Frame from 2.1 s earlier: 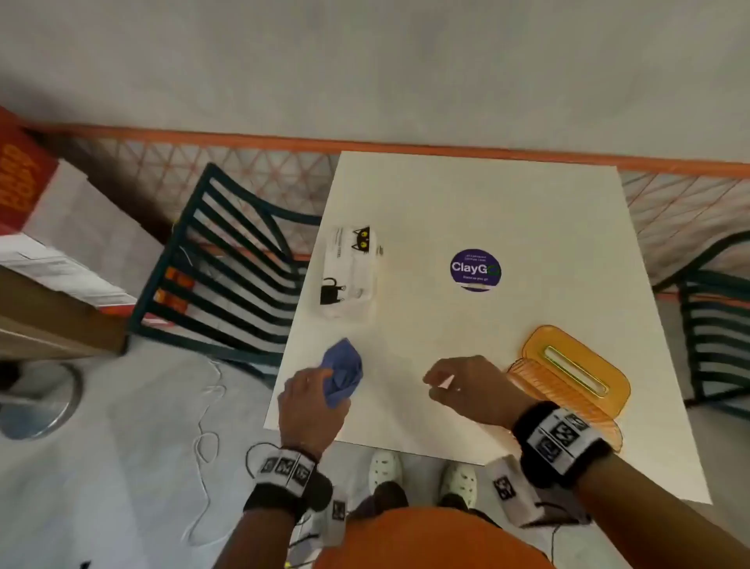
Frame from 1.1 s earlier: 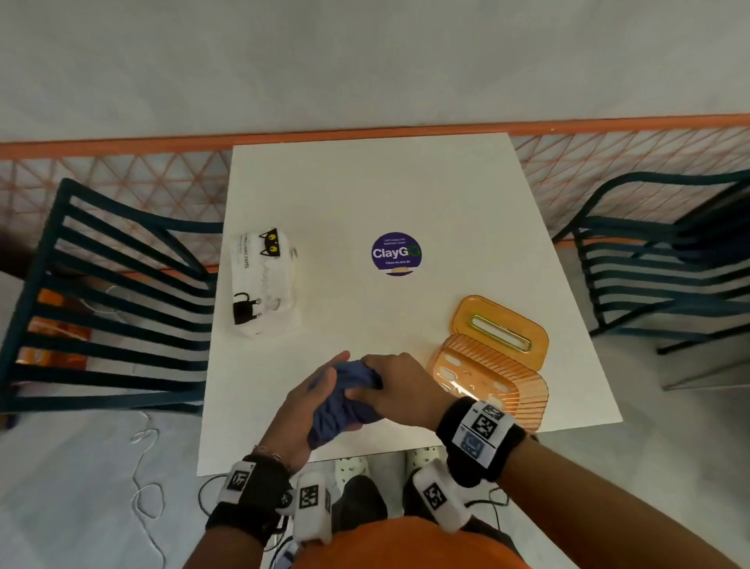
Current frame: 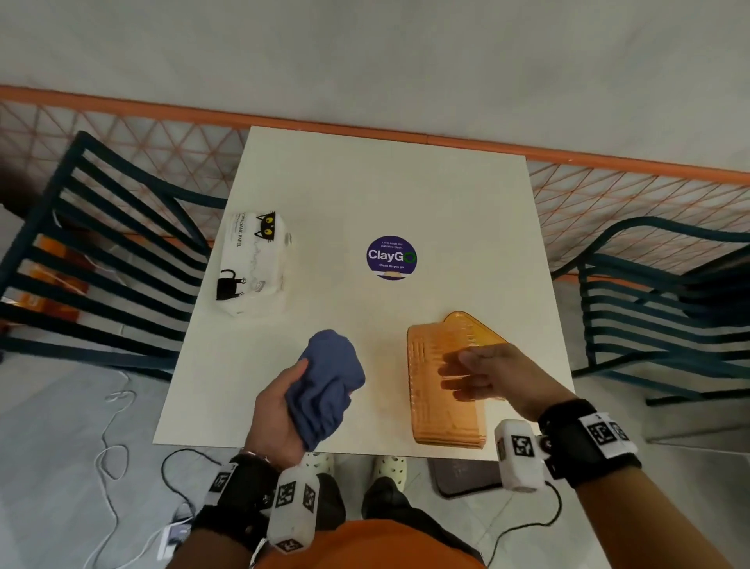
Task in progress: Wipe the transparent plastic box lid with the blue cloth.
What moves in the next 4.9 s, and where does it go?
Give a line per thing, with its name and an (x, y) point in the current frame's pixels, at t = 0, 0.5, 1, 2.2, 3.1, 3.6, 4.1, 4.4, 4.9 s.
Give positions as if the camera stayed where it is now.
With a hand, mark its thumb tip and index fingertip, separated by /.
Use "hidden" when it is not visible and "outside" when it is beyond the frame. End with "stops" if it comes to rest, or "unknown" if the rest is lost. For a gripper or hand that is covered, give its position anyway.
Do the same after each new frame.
blue cloth: (325, 385) (460, 316) (495, 320) (439, 248) (417, 232) (439, 264) (464, 248) (455, 254) (491, 270)
transparent orange ribbed plastic box: (446, 385) (455, 317) (490, 306) (467, 254) (448, 205) (453, 241) (483, 251) (493, 260) (516, 252)
left hand: (304, 361)/(338, 366) (465, 355)/(469, 307) (483, 321)/(491, 277) (431, 274)/(451, 239) (411, 236)/(426, 203) (436, 271)/(445, 239) (468, 205)/(475, 192) (460, 201)/(464, 194) (489, 241)/(496, 207)
right hand: (461, 356)/(447, 364) (476, 304)/(450, 305) (502, 300)/(480, 299) (473, 284)/(467, 273) (451, 231)/(455, 198) (461, 252)/(462, 225) (471, 277)/(459, 248) (483, 290)/(463, 270) (501, 296)/(476, 280)

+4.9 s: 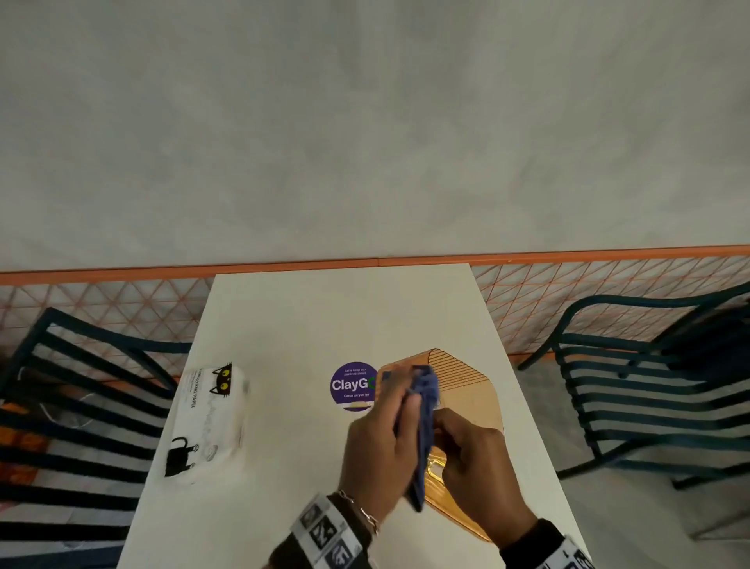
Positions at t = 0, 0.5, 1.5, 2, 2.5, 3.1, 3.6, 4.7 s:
blue cloth: (423, 428) (379, 443) (399, 433) (380, 415) (372, 402) (349, 460) (377, 471) (384, 416)
transparent orange ribbed plastic box: (443, 405) (425, 391) (416, 416) (416, 401) (411, 409) (391, 411) (418, 418) (414, 415)
left hand: (416, 396)/(417, 362) (350, 390)/(375, 400) (406, 421)/(404, 398) (383, 378)/(372, 340) (378, 385)/(375, 347) (336, 404)/(350, 413) (382, 430)/(382, 422) (376, 360)/(382, 348)
right hand: (446, 445)/(416, 434) (427, 446)/(404, 428) (440, 469)/(404, 460) (437, 462)/(411, 465) (430, 473)/(405, 476) (414, 523)/(390, 498) (391, 393)/(393, 371) (426, 448)/(406, 453)

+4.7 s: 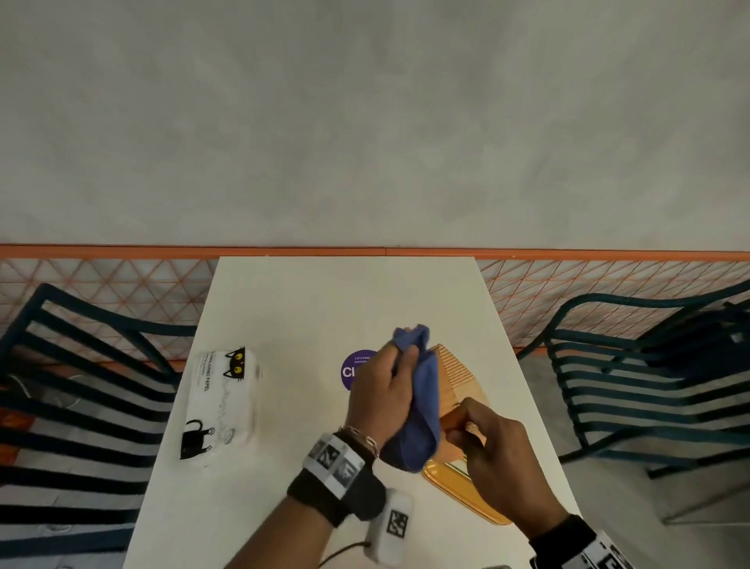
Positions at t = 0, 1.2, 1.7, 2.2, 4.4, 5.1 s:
blue cloth: (418, 401) (358, 455) (377, 447) (404, 434) (353, 433) (335, 417)
transparent orange ribbed plastic box: (448, 401) (436, 439) (466, 356) (463, 365) (423, 381) (410, 392)
left hand: (411, 347)/(414, 335) (379, 417)/(397, 431) unknown
right hand: (458, 434)/(443, 438) (483, 458)/(476, 461) (512, 379)/(504, 368) (451, 397)/(426, 375) (477, 349)/(435, 339) (469, 371)/(429, 360)

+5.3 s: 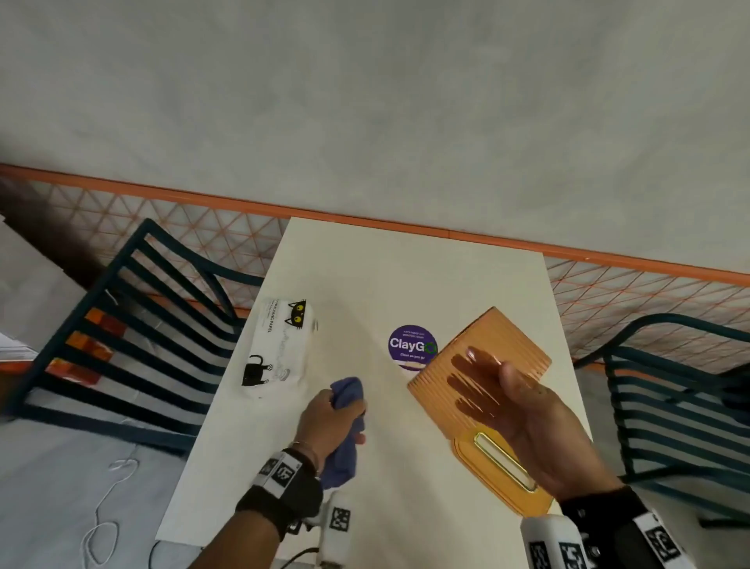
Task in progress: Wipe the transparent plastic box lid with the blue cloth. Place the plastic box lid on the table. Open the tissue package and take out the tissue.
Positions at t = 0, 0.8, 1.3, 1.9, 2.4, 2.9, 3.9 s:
blue cloth: (345, 429) (276, 452) stops
transparent orange ribbed plastic box: (478, 375) (431, 414) (404, 429) (393, 398) stops
cat-print tissue package: (279, 345) (279, 345) (279, 345) (279, 345) (279, 345) (280, 338) (250, 328)
left hand: (362, 405)/(353, 403) (417, 413)/(384, 383) (359, 426)/(368, 420) (354, 367)/(358, 383) (313, 385)/(315, 386) (283, 393)/(291, 377) (231, 368)/(214, 356)
right hand: (508, 367)/(472, 358) (396, 446)/(398, 459) (456, 429)/(465, 435) (440, 407)/(432, 423) (425, 380)/(429, 378) (325, 389)/(307, 357) (268, 281)/(284, 283)

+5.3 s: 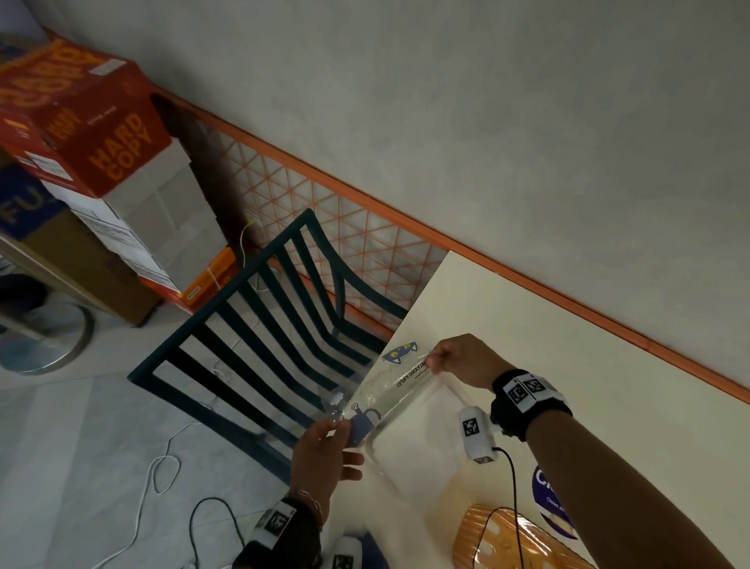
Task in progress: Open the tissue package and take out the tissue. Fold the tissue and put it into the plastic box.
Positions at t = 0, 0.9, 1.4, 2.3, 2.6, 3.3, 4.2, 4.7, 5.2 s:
cat-print tissue package: (389, 397) (414, 430) (426, 443) (439, 463) stops
stack of white tissues: hidden hidden hidden (420, 433) (419, 434) (416, 432) (429, 428) (498, 534) (503, 543)
left hand: (345, 425)/(347, 425) (416, 464)/(386, 410) (406, 447)/(392, 428) (408, 443)/(397, 426) (415, 443)/(398, 424) (416, 458)/(401, 442) (433, 473)/(416, 429) (527, 558)/(513, 525) (525, 562)/(497, 512)
right hand: (433, 364)/(433, 372) (419, 364)/(432, 388) (471, 402)/(476, 427) (476, 419)/(484, 415) (467, 424)/(479, 404) (449, 434)/(470, 398) (489, 461)/(475, 436) outside/(565, 565) outside

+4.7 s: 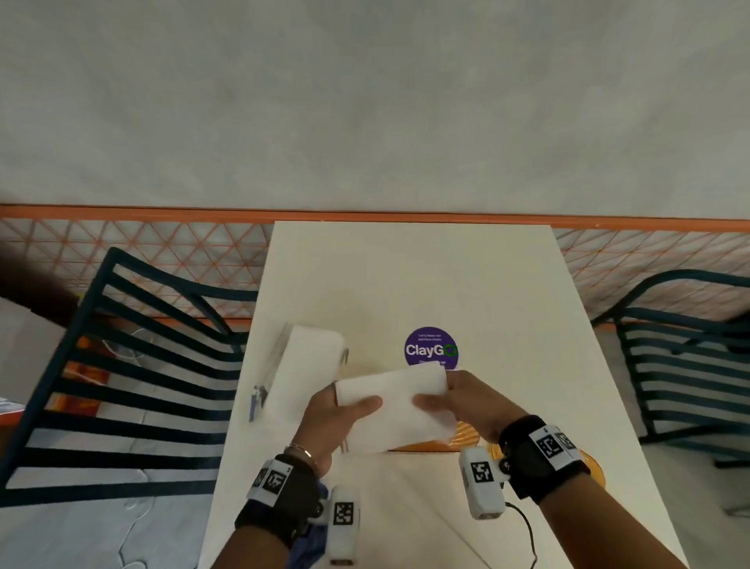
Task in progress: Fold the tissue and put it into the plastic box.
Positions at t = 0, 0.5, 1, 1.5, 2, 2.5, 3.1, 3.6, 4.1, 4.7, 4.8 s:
stack of white tissues: (395, 407) (412, 413) (411, 418) (412, 421) (400, 414) stops
left hand: (380, 401)/(370, 388) (401, 409)/(378, 392) (387, 410)/(377, 385) (399, 430)/(410, 411) (313, 398)/(272, 382) (312, 391)/(269, 383) (306, 387)/(291, 375) (281, 392)/(276, 382) (285, 403)/(268, 375) (278, 397)/(266, 378) (276, 392)/(262, 374)
right hand: (414, 399)/(408, 389) (448, 410)/(451, 396) (452, 411)/(455, 404) (444, 418)/(432, 403) (453, 391)/(455, 378) (424, 385)/(427, 368) (372, 384)/(380, 358) (319, 383)/(312, 360) (323, 390)/(306, 364) (331, 379)/(315, 363) (328, 374)/(320, 363)

